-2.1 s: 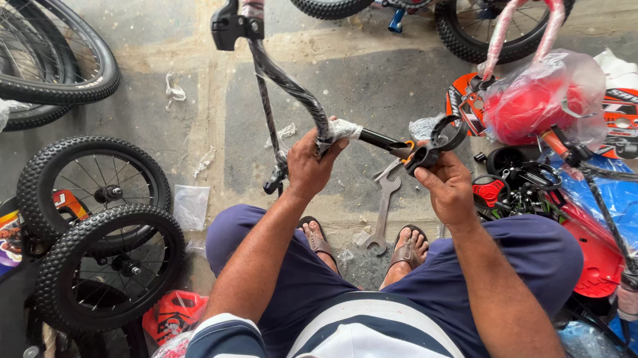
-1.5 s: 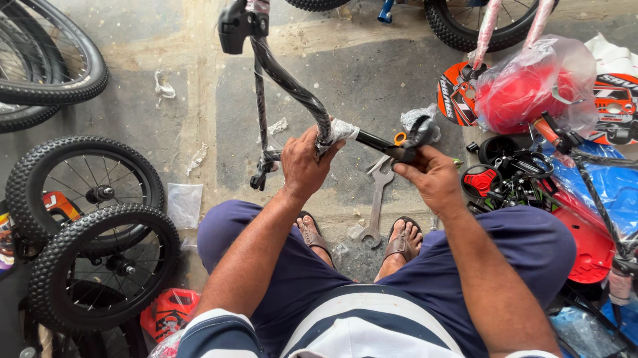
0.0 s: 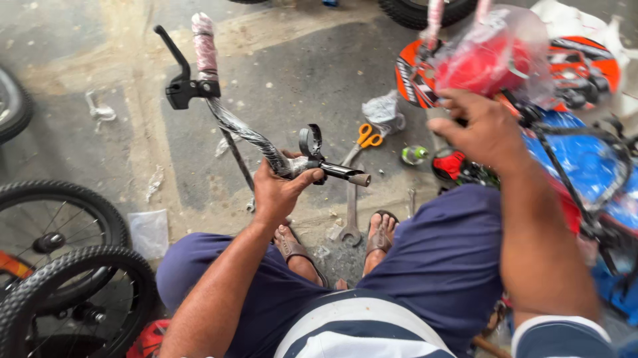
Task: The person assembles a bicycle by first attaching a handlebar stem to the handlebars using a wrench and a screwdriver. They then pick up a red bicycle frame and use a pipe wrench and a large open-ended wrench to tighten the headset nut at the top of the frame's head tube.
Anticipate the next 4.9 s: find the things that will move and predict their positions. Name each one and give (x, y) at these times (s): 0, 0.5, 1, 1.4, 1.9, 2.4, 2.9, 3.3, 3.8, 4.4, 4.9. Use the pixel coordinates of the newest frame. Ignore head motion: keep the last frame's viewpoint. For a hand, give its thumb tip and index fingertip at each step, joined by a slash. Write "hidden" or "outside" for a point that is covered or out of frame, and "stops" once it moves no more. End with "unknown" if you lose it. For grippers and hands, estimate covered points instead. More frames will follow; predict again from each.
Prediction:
plastic-wrapped handlebar with stem and pink grips: (271, 156) (276, 155) (272, 153) (181, 204) (175, 285) (194, 289) (193, 291) (194, 297) (196, 300) (202, 296) (198, 291)
black plastic ring-shaped bottle holder: (312, 147) (317, 142) (313, 139) (255, 182) (226, 266) (233, 265) (224, 259) (222, 259) (226, 259) (230, 256) (229, 253)
small black stem collar: hidden hidden (463, 122) (429, 193) (265, 299) (276, 267) (326, 241) (300, 257) (296, 268) (286, 280) (276, 292)
left hand: (320, 170)/(297, 159) (324, 168)/(302, 158) (324, 166)/(307, 158) (257, 238)/(228, 204) (229, 293)/(207, 284) (231, 301)/(203, 289) (280, 284)/(269, 258) (283, 281)/(274, 256) (288, 287)/(279, 263) (287, 288)/(283, 263) (296, 289)/(285, 271)
right hand: (436, 130)/(448, 97) (451, 139)/(441, 128) (455, 127)/(452, 113) (412, 207)/(415, 188) (244, 324)/(231, 285) (266, 289)/(260, 266) (320, 262)/(309, 236) (296, 277)/(287, 245) (290, 318)/(285, 252) (278, 304)/(268, 248) (264, 280)/(242, 248)

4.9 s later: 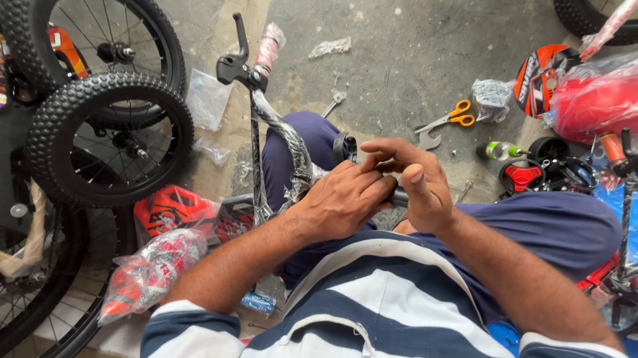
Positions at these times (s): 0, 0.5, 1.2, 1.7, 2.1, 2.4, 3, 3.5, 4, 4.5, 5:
plastic-wrapped handlebar with stem and pink grips: (302, 169) (301, 169) (300, 166) (294, 165) (295, 165) (292, 155) (301, 161) (296, 158) stops
black plastic ring-shaped bottle holder: (345, 149) (343, 149) (347, 156) (340, 153) (339, 155) (340, 159) (338, 168) (335, 166) (335, 164) (332, 165) (331, 159)
small black stem collar: (399, 197) (390, 194) (389, 208) (375, 202) (375, 205) (365, 210) (349, 201) (343, 199) (344, 197) (336, 197) (336, 193)
left hand: (391, 210)/(391, 189) (384, 208)/(386, 179) (399, 248)/(368, 184) (383, 212)/(365, 184) (375, 218)/(365, 184) (366, 220)/(350, 180) (341, 211)/(317, 171) (330, 201)/(308, 164) (331, 195)/(330, 177) (321, 205)/(303, 186) (325, 202)/(315, 171)
right hand: (416, 176)/(367, 149) (403, 176)/(360, 145) (410, 214)/(388, 177) (400, 201)/(373, 183) (399, 197)/(369, 180) (391, 207)/(355, 186) (374, 195)/(357, 181) (357, 187)/(343, 179) (356, 187)/(345, 180) (349, 189)/(339, 180) (347, 180)/(334, 169)

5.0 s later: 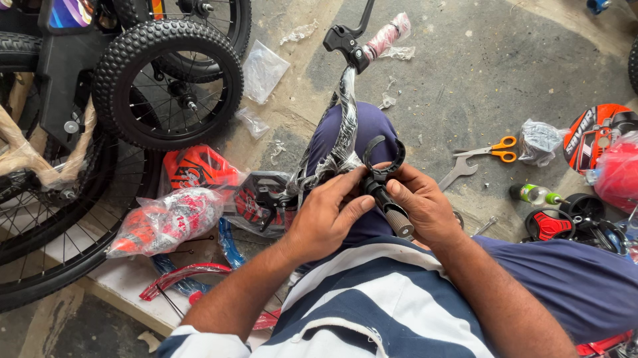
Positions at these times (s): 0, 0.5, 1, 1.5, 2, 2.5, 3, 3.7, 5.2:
plastic-wrapped handlebar with stem and pink grips: (343, 149) (343, 150) (344, 149) (346, 147) (347, 147) (350, 150) (335, 145) (323, 135) (342, 142)
black plastic ring-shaped bottle holder: (382, 159) (381, 164) (381, 164) (381, 165) (386, 170) (386, 175) (367, 165) (349, 163) (380, 160)
small black stem collar: (379, 193) (375, 193) (378, 193) (380, 198) (383, 202) (385, 205) (367, 195) (349, 192) (374, 190)
large open-ended steel wrench: (446, 182) (446, 182) (446, 182) (446, 182) (446, 182) (446, 182) (446, 182) (433, 189) (418, 185)
left hand: (371, 200)/(364, 167) (366, 201)/(364, 172) (368, 200)/(363, 170) (372, 197)/(371, 156) (372, 198)/(370, 158) (377, 206)/(377, 161) (363, 210)/(363, 148) (344, 210)/(346, 152) (364, 204)/(372, 151)
right hand: (392, 183)/(378, 170) (390, 187)/(377, 176) (394, 199)/(381, 181) (394, 196)/(380, 180) (396, 198)/(378, 176) (399, 202)/(382, 184) (445, 145)/(443, 145) (426, 187)/(458, 187) (450, 180)/(453, 175)

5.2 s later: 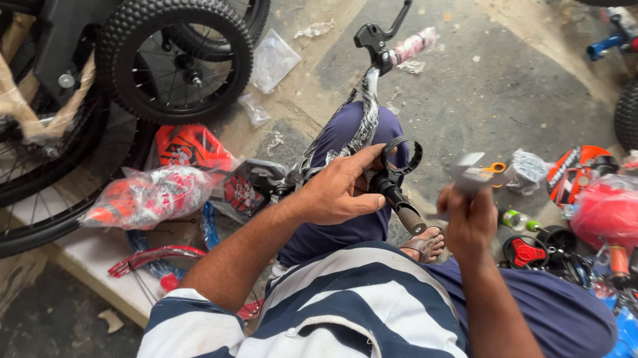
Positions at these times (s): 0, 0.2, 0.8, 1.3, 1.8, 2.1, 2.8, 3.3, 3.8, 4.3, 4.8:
plastic-wrapped handlebar with stem and pink grips: (363, 137) (360, 139) (360, 142) (360, 137) (360, 136) (363, 134) (363, 138) (359, 136) (362, 139) (353, 151) (348, 155)
black plastic ring-shaped bottle holder: (399, 160) (398, 162) (398, 163) (395, 163) (392, 159) (395, 159) (395, 161) (390, 159) (395, 161) (389, 170) (383, 169)
small black stem collar: (389, 189) (387, 190) (389, 192) (388, 193) (385, 188) (388, 188) (387, 190) (383, 189) (386, 193) (379, 200) (376, 196)
large open-ended steel wrench: (469, 184) (432, 211) (449, 208) (406, 200) (471, 200) (447, 204) (430, 212) (437, 207) (417, 173) (408, 189) hidden
left hand: (379, 201)/(390, 150) (380, 200)/(389, 155) (380, 201)/(390, 160) (381, 198)/(387, 162) (378, 195)/(386, 153) (379, 195)/(387, 155) (379, 195)/(389, 156) (372, 196)/(379, 157) (381, 208)/(372, 145) (377, 224)/(354, 211) (375, 215)/(357, 216)
right hand: (456, 190)/(458, 185) (434, 209)/(442, 192) (462, 187)/(452, 180) (427, 198)/(421, 183) (448, 202)/(461, 181) (434, 207)/(443, 192) (423, 218)/(428, 203) (445, 195)/(433, 199) (406, 178)/(414, 163) (434, 175)/(431, 165) (378, 195)/(384, 163)

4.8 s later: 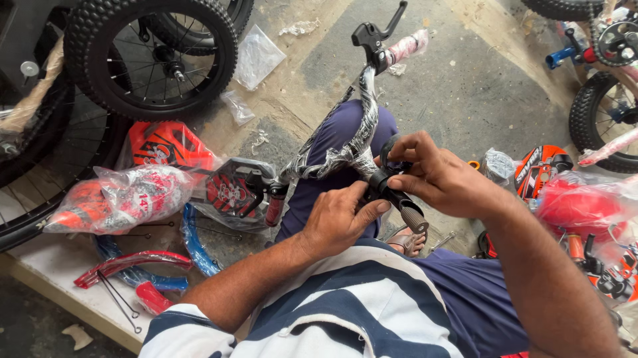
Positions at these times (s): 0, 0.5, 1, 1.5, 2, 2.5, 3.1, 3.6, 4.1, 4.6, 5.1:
plastic-wrapped handlebar with stem and pink grips: (359, 145) (366, 150) (378, 153) (384, 158) (379, 154) (377, 155) (377, 158) (382, 155) (401, 151) (403, 140) (402, 138)
black plastic ring-shaped bottle holder: (396, 159) (404, 164) (408, 181) (420, 185) (424, 173) (422, 176) (417, 183) (432, 165) (440, 172) (444, 170) (444, 169)
small black stem collar: (386, 187) (391, 190) (395, 195) (403, 198) (401, 194) (400, 196) (396, 197) (413, 191) (425, 196) stops
left hand: (386, 205)/(365, 207) (394, 208)/(370, 208) (394, 215)/(374, 210) (405, 222)/(385, 206) (405, 216)/(383, 212) (403, 214)/(382, 206) (405, 212)/(391, 204) (409, 209)/(384, 205) (412, 199)/(399, 183) (433, 177)/(431, 160) (436, 174)/(443, 155)
right hand: (391, 185)/(396, 154) (416, 188)/(384, 157) (405, 207)/(406, 173) (429, 211)/(402, 182) (417, 196)/(409, 163) (418, 200)/(415, 178) (401, 199)/(399, 185) (413, 210)/(422, 167) (406, 199)/(423, 174) (411, 194)/(415, 179) (411, 201)/(417, 180)

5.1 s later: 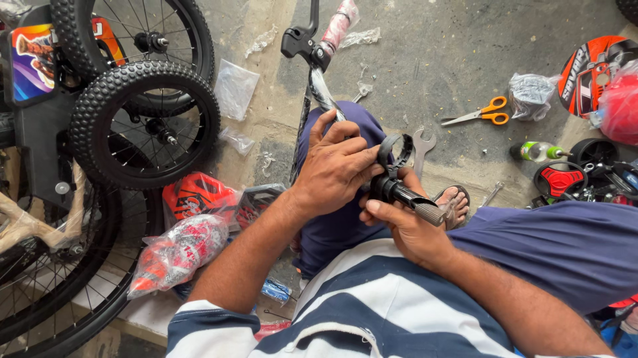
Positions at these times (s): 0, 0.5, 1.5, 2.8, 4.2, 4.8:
plastic-wrapped handlebar with stem and pink grips: (339, 144) (330, 146) (323, 162) (307, 150) (293, 149) (294, 154)
black plastic ring-shaped bottle holder: (395, 158) (390, 161) (381, 168) (360, 156) (345, 150) (347, 151)
small black stem collar: (388, 189) (385, 193) (377, 201) (353, 186) (342, 180) (345, 180)
large open-ended steel wrench: (419, 162) (419, 162) (419, 162) (414, 160) (385, 180) (407, 185)
left hand: (383, 169)/(384, 147) (376, 169)/(371, 150) (372, 207)/(361, 195) (345, 203)/(343, 166) (338, 195)/(332, 159) (340, 196)/(332, 160)
right hand: (374, 202)/(380, 175) (377, 213)/(374, 183) (390, 187)/(374, 172) (408, 164)/(423, 154) (405, 192)/(400, 167) (407, 183)/(404, 155)

